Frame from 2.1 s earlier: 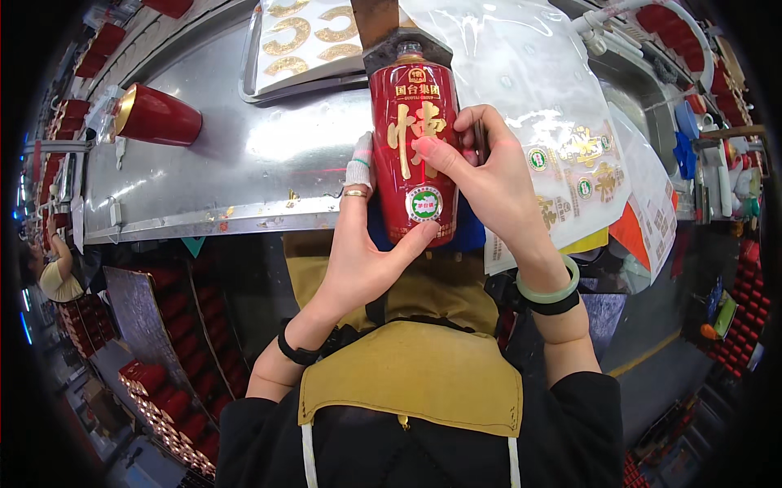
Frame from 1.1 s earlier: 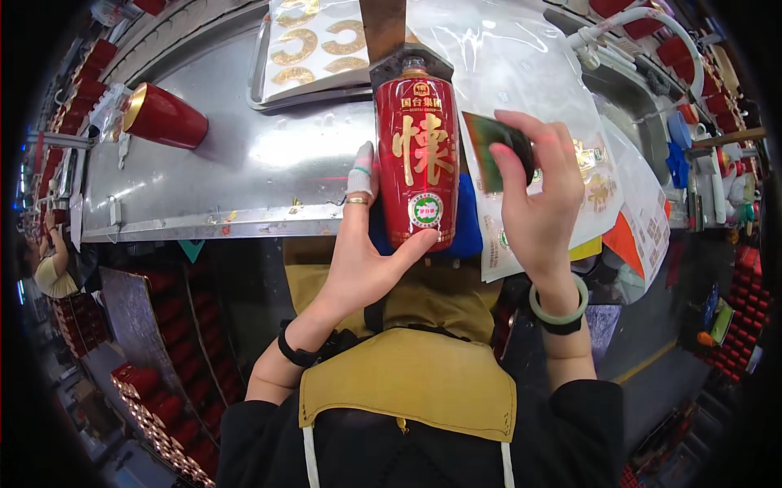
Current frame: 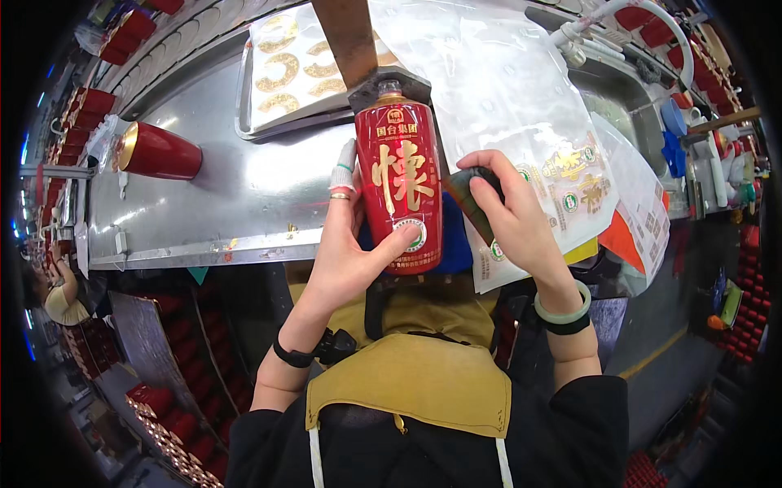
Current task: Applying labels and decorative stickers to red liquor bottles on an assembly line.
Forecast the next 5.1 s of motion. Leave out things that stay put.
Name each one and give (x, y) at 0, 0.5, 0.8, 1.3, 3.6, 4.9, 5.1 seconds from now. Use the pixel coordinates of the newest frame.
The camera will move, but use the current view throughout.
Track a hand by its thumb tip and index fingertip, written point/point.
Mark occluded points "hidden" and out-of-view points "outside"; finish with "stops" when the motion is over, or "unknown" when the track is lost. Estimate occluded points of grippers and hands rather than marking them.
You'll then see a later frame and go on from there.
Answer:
dark green scraper card: (470, 195) (471, 210) (466, 225) (463, 224) (458, 131) (398, 239) (396, 123)
right hand: (476, 180)/(463, 169) (454, 208)/(458, 192) (463, 210)/(459, 197) (461, 204)/(455, 193) (423, 152)/(428, 130) (437, 231)/(410, 214) (429, 131)/(408, 108)

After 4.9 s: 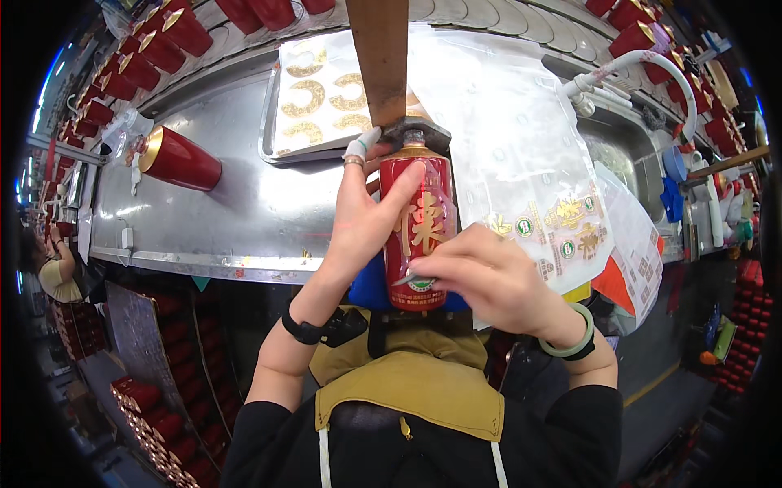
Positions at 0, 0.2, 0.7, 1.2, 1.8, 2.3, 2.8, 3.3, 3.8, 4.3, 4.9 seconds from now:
dark green scraper card: (413, 278) (421, 172) (487, 191) (454, 268) (468, 267) (459, 280) (468, 274) (476, 268) (477, 252) (428, 221) (425, 171)
left hand: (412, 167)/(377, 134) (361, 144)/(365, 130) (405, 285)/(383, 198) (421, 337)/(402, 246) (400, 273)/(384, 217) (391, 263)/(389, 229) (396, 296)/(372, 231) (424, 286)/(382, 216) (419, 325)/(388, 259) (396, 333)/(360, 207) (286, 252)/(324, 177)
right hand: (448, 273)/(427, 258) (449, 182)/(434, 160) (488, 191)/(493, 170) (465, 258)/(472, 229) (473, 263)/(479, 242) (464, 273)/(470, 251) (478, 266)/(483, 247) (486, 262)/(491, 240) (479, 245)/(483, 229) (455, 244)/(441, 234) (401, 224)/(394, 213)

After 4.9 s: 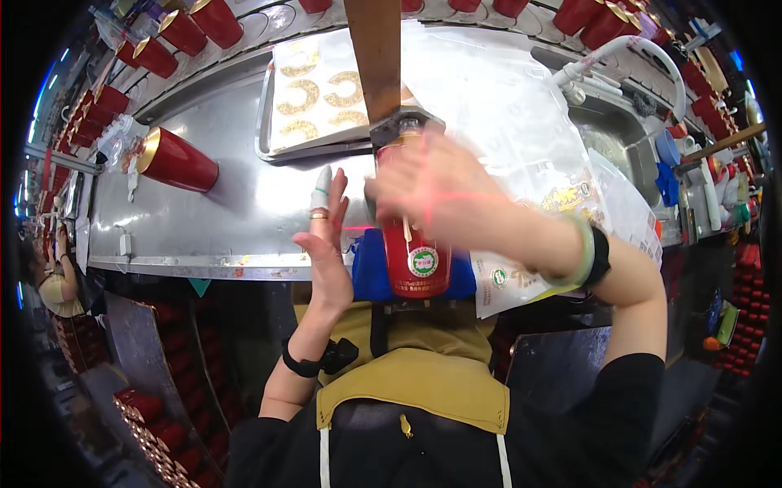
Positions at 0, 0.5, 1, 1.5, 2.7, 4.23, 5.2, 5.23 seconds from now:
red liquor bottle: (413, 220) (415, 209) (415, 207) (420, 197) (418, 216) (415, 217) stops
dark green scraper card: (419, 156) (415, 120) (429, 172) hidden (392, 133) (430, 270) (487, 227) (484, 226)
large gold character decal with green seal: (417, 235) (417, 209) (415, 212) (433, 200) (425, 213) (438, 199) (416, 197) (416, 196)
left hand: (286, 241)/(322, 171) (325, 173)/(374, 158) (379, 187)/(380, 161) (325, 177)/(379, 149) (310, 174)/(384, 152) (409, 272)/(382, 217) (413, 277)/(390, 228) (413, 277)/(392, 230)
right hand: (399, 210)/(391, 200) (435, 161)/(428, 147) (454, 187)/(447, 179) (424, 276)/(408, 266) (435, 172)/(411, 159) (432, 255)/(449, 236) (491, 227)/(495, 204) (489, 229)/(490, 208)

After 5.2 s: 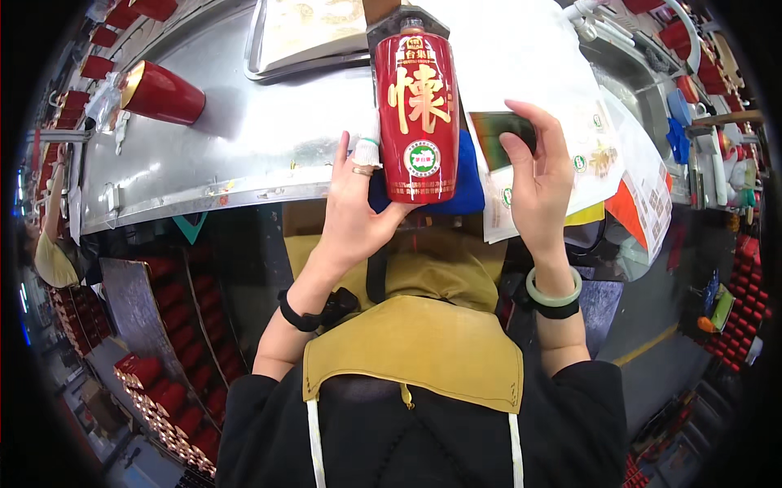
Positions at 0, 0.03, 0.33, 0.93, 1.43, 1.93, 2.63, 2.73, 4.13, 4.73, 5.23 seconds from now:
red liquor bottle: (417, 113) (417, 114) (420, 114) (420, 114) (419, 114) (419, 113) (411, 121) (412, 120) (404, 121) (404, 125) (417, 119)
dark green scraper card: (500, 137) (497, 133) (424, 251) (528, 141) (517, 135) hidden hidden hidden hidden hidden (648, 93)
large gold character decal with green seal: (419, 102) (420, 101) (423, 102) (422, 102) (422, 102) (422, 104) (412, 121) (409, 117) hidden hidden hidden
left hand: (414, 195)/(390, 137) (415, 195)/(391, 140) (412, 196)/(394, 146) (410, 179)/(379, 112) (410, 174)/(375, 106) (325, 114)/(363, 92) (411, 195)/(360, 111) (407, 198)/(372, 123) (416, 199)/(382, 103) (417, 201)/(379, 105) (426, 201)/(369, 108)
right hand: (504, 137)/(509, 111) (503, 138)/(504, 112) (453, 243)/(436, 230) (527, 151)/(535, 130) (517, 144)/(523, 123) (430, 234)/(411, 219) (436, 107)/(424, 94) (430, 154)/(412, 147) (654, 172)/(655, 166) (655, 111)/(656, 105) (635, 72)/(636, 69)

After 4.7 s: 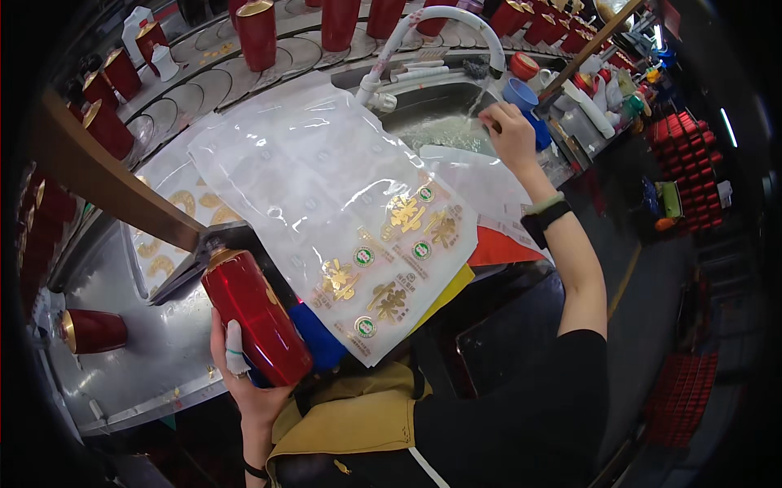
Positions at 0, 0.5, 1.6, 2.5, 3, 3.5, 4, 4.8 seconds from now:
dark green scraper card: hidden (456, 137) (281, 256) (290, 264) (292, 266) (293, 270) (292, 269) (300, 298)
left hand: (300, 362)/(229, 320) (306, 360)/(227, 318) (268, 322)/(228, 283) (270, 328)/(232, 286) (274, 334)/(229, 284) (276, 335)/(234, 292) (275, 335)/(229, 288) (265, 335)/(226, 289)
right hand: (488, 126)/(487, 120) (434, 125)/(433, 121) (243, 274)/(256, 258) (253, 278)/(265, 265) (254, 276)/(268, 265) (259, 284)/(269, 271) (256, 283)/(266, 268) (275, 275)/(273, 262)

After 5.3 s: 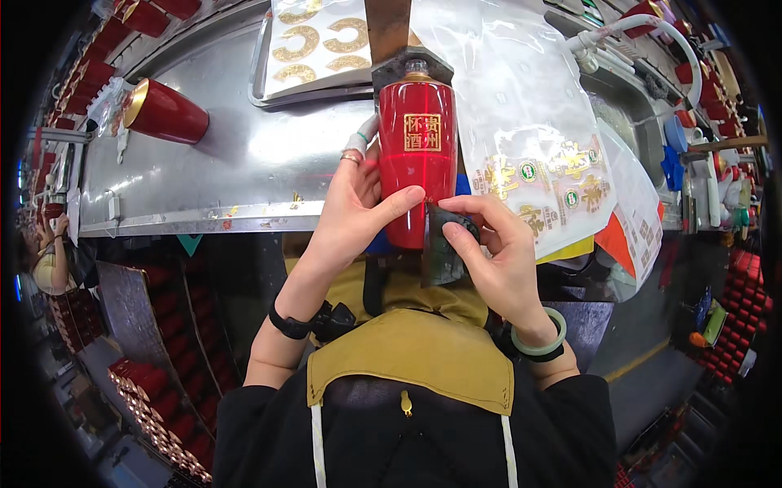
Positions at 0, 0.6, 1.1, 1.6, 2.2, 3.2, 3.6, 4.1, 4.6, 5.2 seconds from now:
dark green scraper card: (445, 244) (444, 248) (444, 241) (474, 141) (472, 141) (474, 138) (464, 222) (446, 247) (445, 244) (473, 213)
left hand: (423, 192)/(379, 120) (424, 193)/(380, 121) (426, 190)/(382, 117) (428, 195)/(388, 135) unknown
right hand: (448, 229)/(447, 207) (447, 230)/(445, 207) (446, 226)/(445, 205) (439, 124)/(447, 135) (430, 127)/(448, 132) (432, 133)/(451, 129) (468, 196)/(465, 176) (444, 226)/(443, 205) (440, 226)/(445, 209) (472, 203)/(471, 185)

